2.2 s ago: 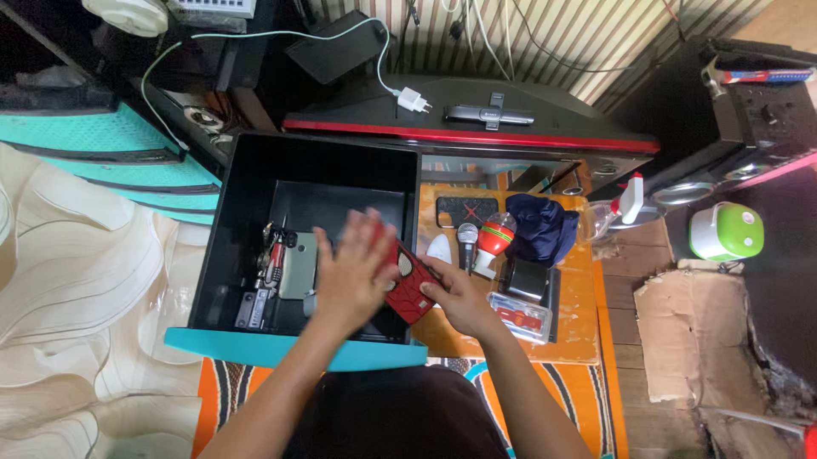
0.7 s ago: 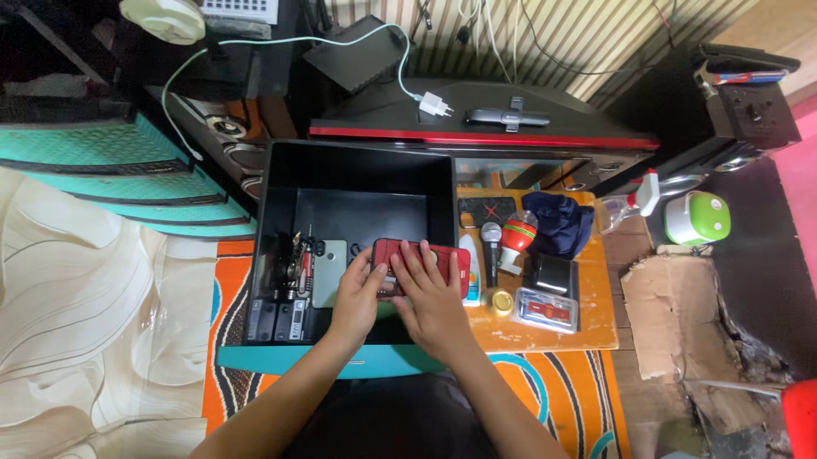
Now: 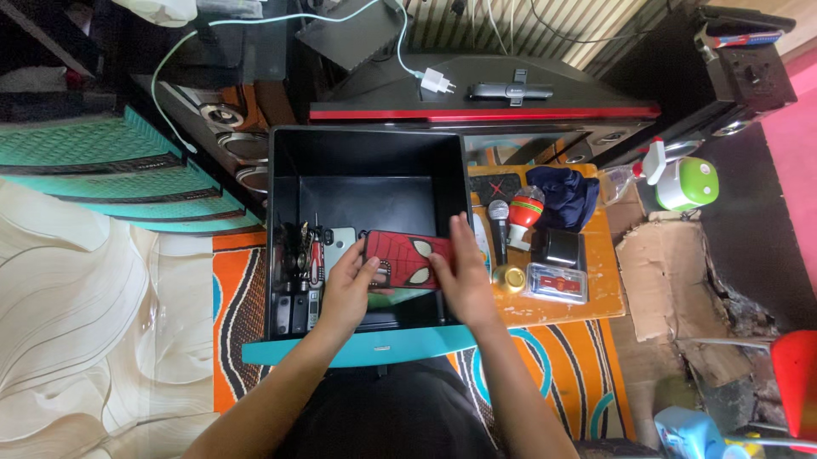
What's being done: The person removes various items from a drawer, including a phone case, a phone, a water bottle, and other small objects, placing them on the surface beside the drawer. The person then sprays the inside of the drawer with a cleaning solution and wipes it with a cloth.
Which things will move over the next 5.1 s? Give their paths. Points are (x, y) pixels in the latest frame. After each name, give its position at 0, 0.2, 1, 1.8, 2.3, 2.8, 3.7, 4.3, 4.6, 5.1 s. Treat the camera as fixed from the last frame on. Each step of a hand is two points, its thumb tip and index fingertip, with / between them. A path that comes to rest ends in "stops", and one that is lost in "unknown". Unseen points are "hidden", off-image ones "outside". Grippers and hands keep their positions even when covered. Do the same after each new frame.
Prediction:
red Spider-Man phone case: (407, 260) (418, 266) (471, 268) (493, 181) (492, 192) (495, 185) stops
gray-green smartphone: (338, 250) (338, 250) (338, 250) (338, 250) (338, 250) (338, 250) (357, 249) (374, 248) (359, 229) (383, 232)
left hand: (377, 259)/(379, 239) (390, 264)/(371, 222) (448, 245)/(443, 252) (389, 273)/(367, 252) (349, 280)/(317, 264) (296, 218)/(262, 182) (287, 201)/(261, 171) (355, 242)/(362, 226) (340, 240)/(350, 226) (365, 250)/(372, 235)
right hand: (435, 255)/(457, 218) (449, 257)/(447, 240) (477, 280)/(486, 237) (515, 167)/(504, 159) (502, 179)/(499, 170) (396, 216)/(396, 187) (346, 247)/(351, 240) (377, 205)/(379, 189) (348, 300)/(347, 245) (382, 316)/(375, 262)

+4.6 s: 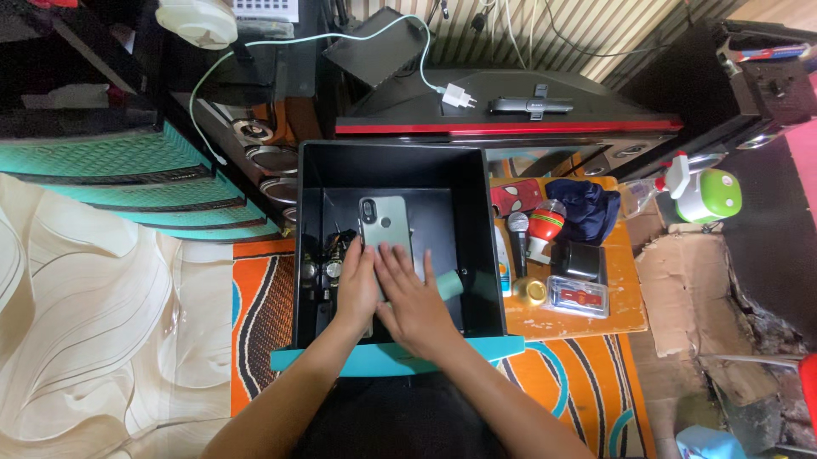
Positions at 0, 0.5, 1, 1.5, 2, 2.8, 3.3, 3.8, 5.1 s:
gray-green smartphone: (386, 238) (408, 241) (445, 268) (453, 299) (451, 285) (403, 275) (424, 287) (451, 286) (494, 278)
left hand: (369, 249)/(378, 236) (393, 259)/(398, 244) (429, 275)/(420, 256) (480, 286)/(454, 248) (445, 276)/(431, 263) (370, 275)/(368, 245) (421, 326)/(428, 254) (443, 318)/(442, 263) (485, 262)/(484, 241)
right hand: (378, 307)/(378, 254) (411, 323)/(405, 271) (463, 266)/(480, 220) (474, 290)/(455, 273) (481, 280)/(474, 246) (424, 305)/(421, 243) (451, 315)/(448, 260) (468, 314)/(455, 266) (525, 311)/(519, 249)

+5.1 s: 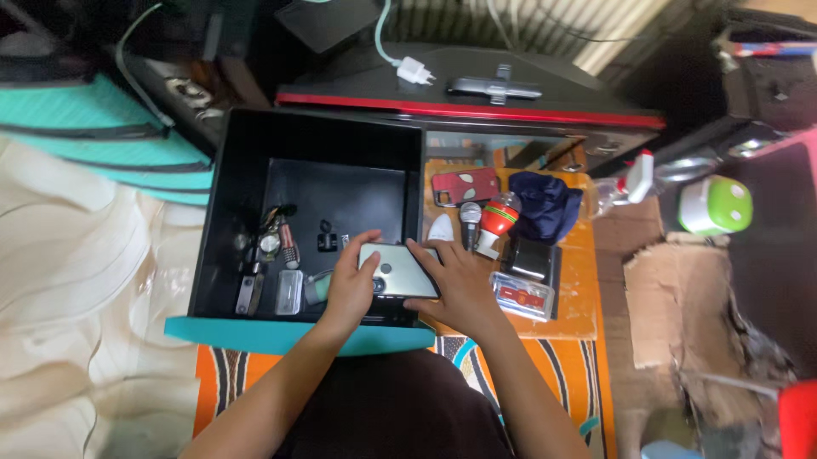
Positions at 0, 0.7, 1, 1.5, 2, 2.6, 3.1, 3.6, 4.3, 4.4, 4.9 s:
gray-green smartphone: (402, 270) (434, 271) (466, 233) (459, 187) (457, 190) (475, 190) (482, 193) (478, 190) (471, 187) stops
small black gadget: (327, 240) (327, 240) (327, 240) (327, 240) (327, 240) (327, 240) (327, 240) (327, 240) (324, 237) (319, 222) (288, 249)
left hand: (379, 252)/(382, 229) (415, 264)/(419, 231) (436, 218)/(429, 188) (434, 192)/(414, 165) (436, 193)/(418, 168) (434, 195)/(417, 169) (434, 194)/(417, 171) (314, 181)/(286, 142) (237, 180)/(220, 141) (234, 182)/(220, 147) (293, 257)/(310, 240)
right hand: (406, 308)/(409, 241) (440, 310)/(460, 243) (490, 261)/(490, 210) (485, 205)/(476, 162) (437, 207)/(453, 168) (434, 196)/(456, 172) (438, 189)/(462, 167) (418, 157)/(443, 130) (327, 243)/(329, 230) (318, 233)/(325, 214) (262, 285)/(279, 236)

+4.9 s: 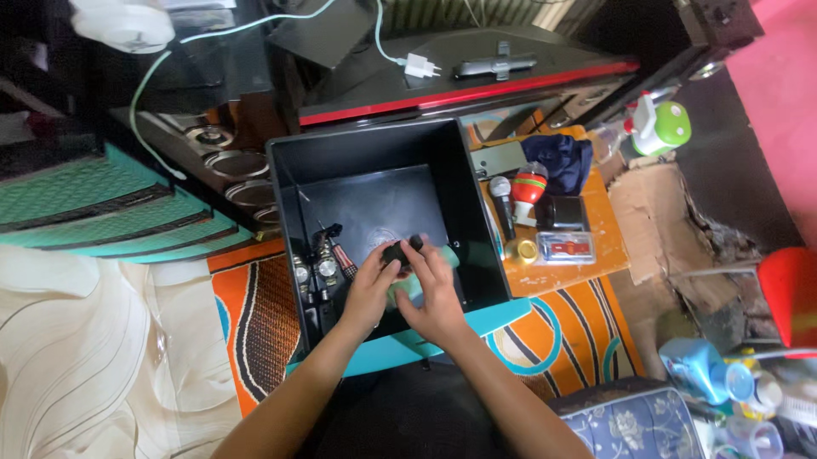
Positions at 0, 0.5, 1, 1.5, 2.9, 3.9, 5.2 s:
small black gadget: (400, 254) (445, 261) (493, 269) (536, 267) (455, 292) (522, 207) hidden
left hand: (398, 261)/(401, 242) (431, 292)/(428, 267) (475, 279)/(471, 253) (544, 273)/(525, 244) (435, 277)/(434, 253) (463, 262)/(444, 235) (354, 237)/(320, 207)
right hand: (396, 290)/(402, 241) (420, 318)/(431, 266) (494, 291)/(497, 252) (539, 285)/(535, 249) (458, 317)/(453, 271) (516, 219)/(519, 195) (474, 217)/(475, 193)

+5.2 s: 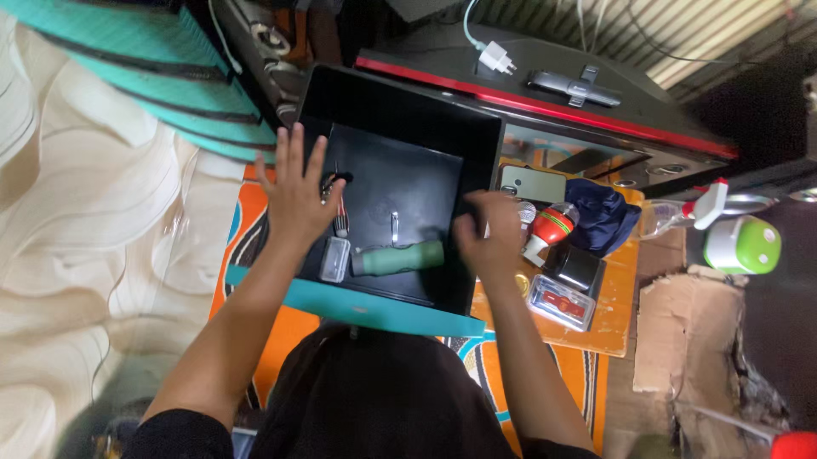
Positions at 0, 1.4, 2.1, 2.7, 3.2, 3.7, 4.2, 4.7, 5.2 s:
mint green water bottle: (398, 259) (415, 233) (458, 269) (482, 286) (533, 301) (617, 296) (604, 282) (608, 282) (610, 292)
left hand: (340, 183)/(320, 139) (403, 227)/(407, 202) (479, 316)/(488, 267) (504, 303)/(491, 224) (530, 317)/(545, 276) (564, 308)/(569, 280) (571, 308)/(568, 279) (563, 303)/(560, 274) (503, 282)/(503, 241)
right hand: (463, 224)/(475, 200) (388, 297)/(432, 244) (469, 302)/(483, 244) (464, 317)/(516, 270) (506, 326)/(562, 303) (594, 316)/(637, 303) (588, 302)/(625, 283) (589, 300)/(633, 281) (554, 285)/(604, 257)

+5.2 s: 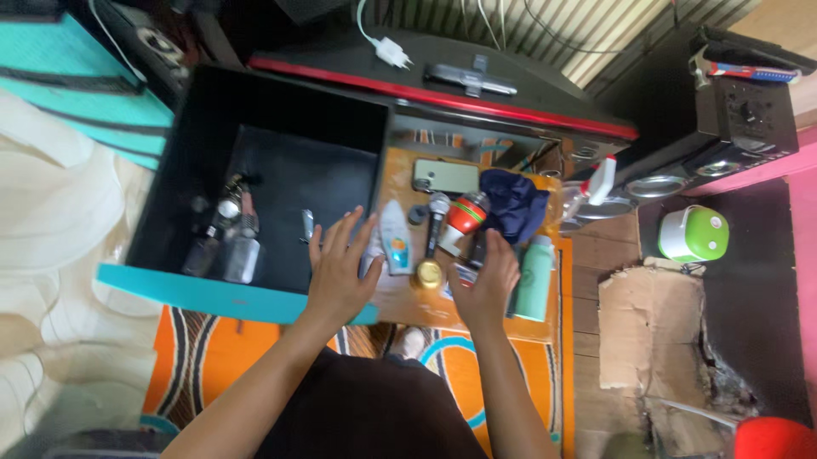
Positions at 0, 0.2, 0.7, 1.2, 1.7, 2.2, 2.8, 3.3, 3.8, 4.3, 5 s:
screwdriver with stars-and-stripes handle: (248, 209) (248, 209) (248, 209) (255, 199) (263, 194) (259, 193) (272, 245) (280, 220) (262, 219) (233, 227) (199, 205)
left hand: (381, 258)/(374, 216) (303, 240)/(288, 191) (177, 176)/(150, 127) (174, 174)/(149, 133) (173, 173)/(153, 133) (219, 201)/(220, 164) (272, 242)/(299, 237) (294, 228)/(301, 213) (262, 216)/(249, 186) (225, 216)/(241, 223) (187, 202)/(211, 198)
right hand: (449, 262)/(490, 229) (359, 260)/(396, 214) (240, 233)/(275, 182) (238, 234)/(249, 209) (261, 210)/(263, 197) (249, 215)/(264, 199) (264, 237)/(274, 202) (303, 258)/(303, 249) (276, 255)/(286, 230) (221, 238)/(226, 213) (184, 224)/(190, 185)

